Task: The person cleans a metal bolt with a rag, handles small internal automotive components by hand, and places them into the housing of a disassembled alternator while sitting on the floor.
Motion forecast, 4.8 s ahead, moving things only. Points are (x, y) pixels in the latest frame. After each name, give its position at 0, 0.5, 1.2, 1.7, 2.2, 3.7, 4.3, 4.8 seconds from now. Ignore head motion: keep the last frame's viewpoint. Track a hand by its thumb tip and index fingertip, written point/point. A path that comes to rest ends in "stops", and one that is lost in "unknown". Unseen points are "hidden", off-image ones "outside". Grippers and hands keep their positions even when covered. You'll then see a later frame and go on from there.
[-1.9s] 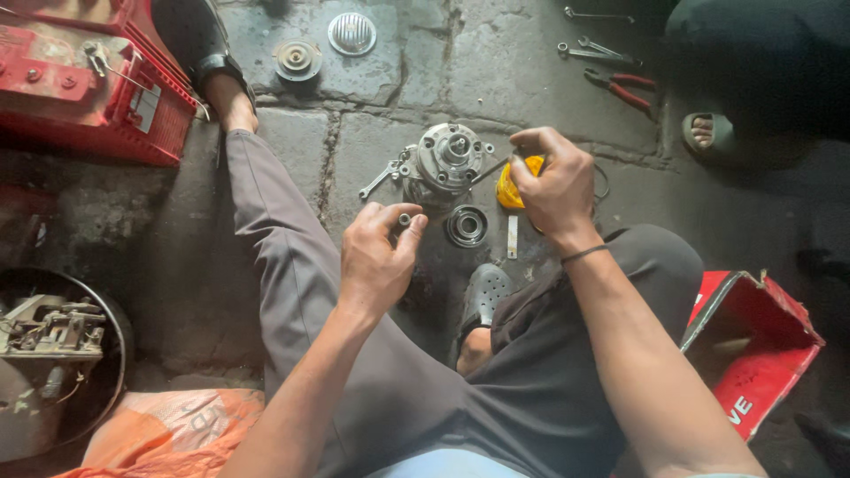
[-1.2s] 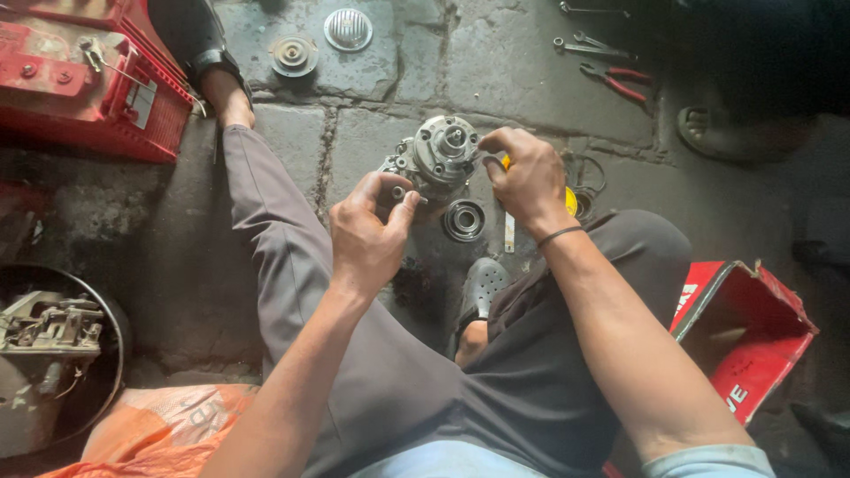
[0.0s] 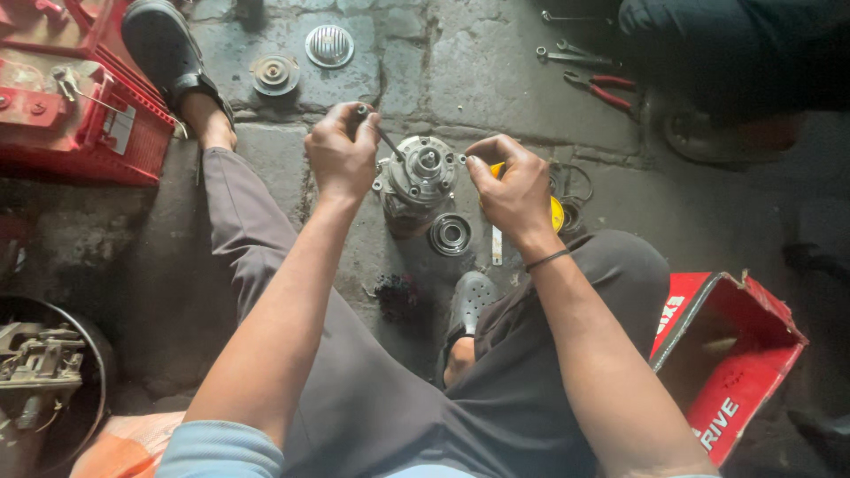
long metal through bolt: (384, 135) (405, 153) hidden hidden hidden hidden hidden hidden
small dark piece of sandpaper: hidden hidden hidden hidden hidden hidden (567, 268) (488, 252)
left hand: (372, 114)/(371, 112) (406, 148)/(408, 138) (406, 157)/(391, 153) (406, 163)/(393, 152) (407, 163)/(402, 154) (439, 189)/(435, 184) (567, 261)/(562, 259) (482, 242)/(495, 258)
right hand: (472, 160)/(473, 154) (465, 166)/(469, 159) (455, 187)/(460, 182) (443, 198)/(459, 184) (441, 189)/(456, 188) (467, 155)/(452, 153) (681, 322)/(670, 299) (599, 408)/(586, 400)

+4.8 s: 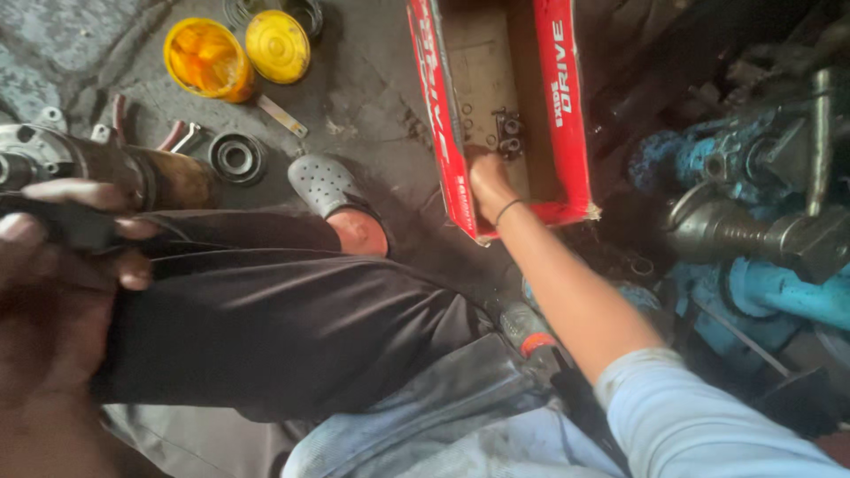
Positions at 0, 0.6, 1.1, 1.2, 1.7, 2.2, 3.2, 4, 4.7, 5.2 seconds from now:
long metal through bolt: hidden hidden hidden hidden (415, 180) (424, 162) (450, 108) (67, 262) outside outside
small dark piece of sandpaper: (69, 223) (57, 230) hidden hidden hidden hidden outside (83, 387) hidden hidden
left hand: (36, 229)/(93, 215) (62, 201)/(110, 195) (97, 173)/(138, 170) (101, 172)/(142, 169) (102, 172)/(139, 171) (34, 168)/(74, 162) outside (80, 356)/(121, 366) outside outside
right hand: (460, 148)/(449, 153) (457, 112)/(458, 112) (418, 204)/(425, 201) (422, 201)/(423, 193) (428, 183)/(431, 188) (429, 185)/(433, 188) (459, 93)/(450, 98) (85, 209)/(76, 245) (157, 106)/(158, 106) (236, 265)/(207, 255)

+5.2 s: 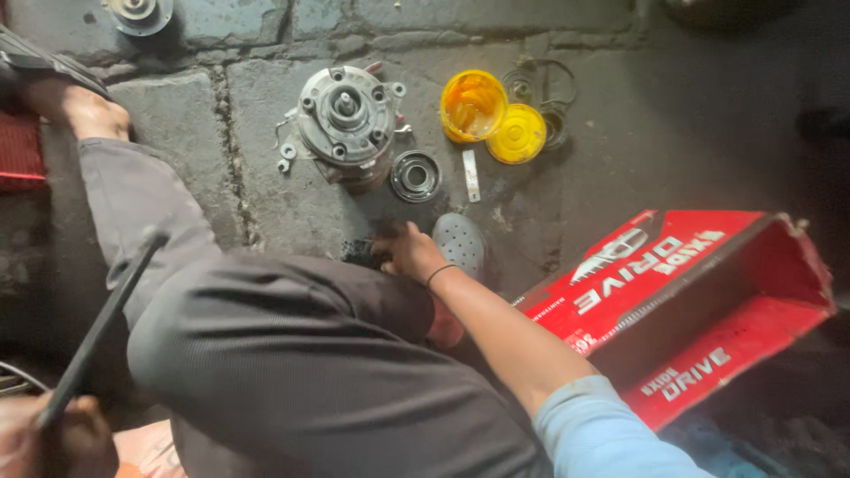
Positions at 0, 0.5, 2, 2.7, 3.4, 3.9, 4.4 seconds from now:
long metal through bolt: (101, 325) (209, 326) (289, 398) (307, 394) (290, 406) (314, 403) (299, 412)
dirty red and grey rag: (369, 251) (392, 262) (402, 301) (447, 257) (393, 327) (457, 325) (406, 345)
left hand: (132, 363)/(164, 382) (144, 376)/(171, 405) (254, 425)/(216, 439) (262, 421)/(229, 430) (266, 426)/(235, 432) (277, 429)/(246, 434) (280, 443)/(252, 443)
right hand: (384, 266)/(375, 238) (407, 261)/(407, 255) (453, 382)/(458, 261) (473, 262)/(507, 224) (404, 326)/(408, 294) (500, 315)/(492, 286) (412, 374)/(410, 339)

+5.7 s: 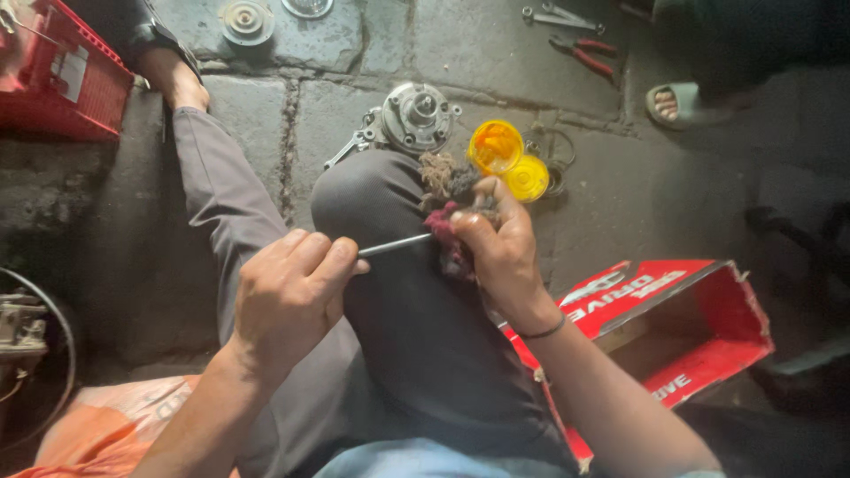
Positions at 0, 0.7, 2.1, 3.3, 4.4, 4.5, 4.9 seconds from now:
long metal through bolt: (379, 248) (387, 272) (349, 253) (398, 286) (270, 263) (279, 254) (290, 264)
dirty red and grey rag: (454, 210) (450, 229) (419, 206) (445, 241) (620, 225) (591, 210) (532, 212)
left hand: (367, 259)/(347, 257) (355, 265)/(348, 303) (323, 259)/(326, 293) (385, 317)/(373, 339) (202, 307)/(232, 364) (211, 307)/(247, 354) (235, 303)/(276, 337)
right hand: (458, 218)/(466, 200) (480, 263)/(486, 234) (453, 241)/(444, 231) (450, 208)/(458, 182) (633, 212)/(655, 193) (605, 202)/(631, 179) (525, 205)/(557, 168)

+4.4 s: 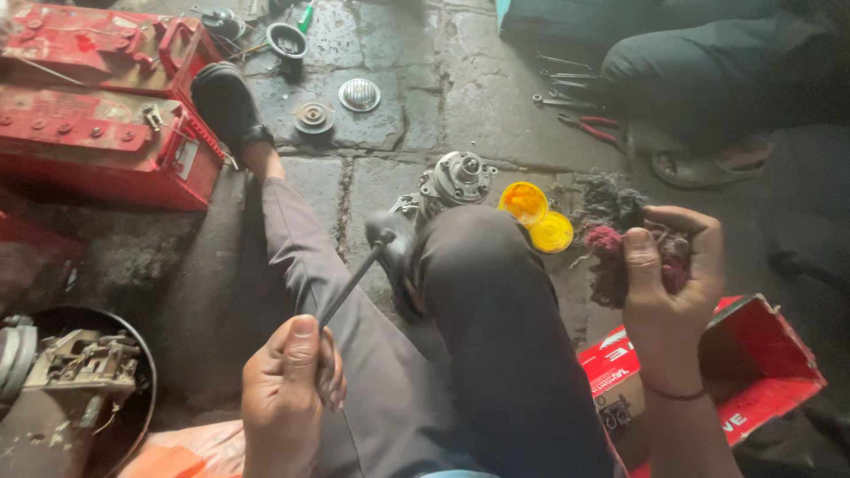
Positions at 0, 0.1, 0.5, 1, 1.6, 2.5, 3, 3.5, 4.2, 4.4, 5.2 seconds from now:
long metal through bolt: (348, 287) (355, 281) (361, 289) (393, 268) (415, 268) (430, 291) (431, 288) (439, 280) (433, 289) (435, 287) (420, 264)
dirty red and grey rag: (624, 242) (600, 231) (553, 237) (517, 292) stops
small dark piece of sandpaper: hidden hidden hidden (408, 337) (483, 287) (453, 268) (458, 264) (427, 297) (442, 278) (451, 271) (447, 253)
left hand: (299, 320)/(317, 371) (305, 322)/(327, 364) (320, 320)/(349, 352) (379, 294)/(408, 303) (404, 289)/(406, 315) (425, 309)/(406, 323) (424, 302)/(404, 321) (426, 305)/(406, 326) (425, 303)/(407, 322) (424, 304)/(408, 321) (408, 283)/(396, 304)
right hand: (635, 235)/(650, 219) (612, 229)/(630, 210) (546, 241)/(570, 208) (406, 383)/(404, 340) (480, 298)/(474, 284) (446, 284)/(445, 276) (453, 262)/(456, 254) (444, 301)/(439, 291) (449, 284)/(446, 273) (452, 280)/(451, 265) (451, 268)/(444, 255)

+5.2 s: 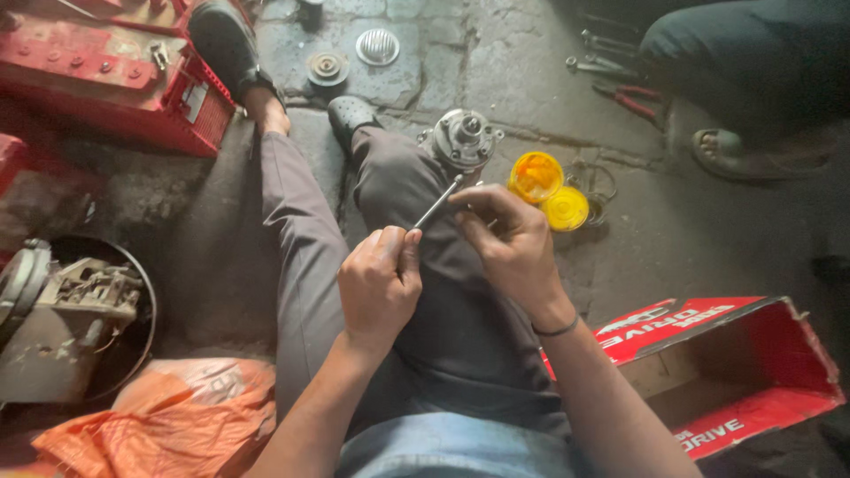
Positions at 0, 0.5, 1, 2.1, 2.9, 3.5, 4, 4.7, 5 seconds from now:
long metal through bolt: (430, 212) (426, 211) (417, 223) (421, 201) (401, 226) (405, 231) (407, 224) (429, 197) (423, 204)
small dark piece of sandpaper: (460, 204) (462, 178) (431, 199) (401, 218) (408, 217) (411, 209) (416, 214) (401, 219) (413, 214)
left hand: (416, 230)/(402, 251) (412, 230)/(399, 253) (403, 230)/(395, 248) stops
right hand: (462, 221)/(456, 206) (455, 182)/(463, 173) (426, 202)/(432, 190) (409, 209)/(421, 208) (410, 220)/(421, 215) (420, 195)/(428, 195) (412, 216)/(423, 214) (411, 219)/(418, 217) (424, 197)/(427, 201)

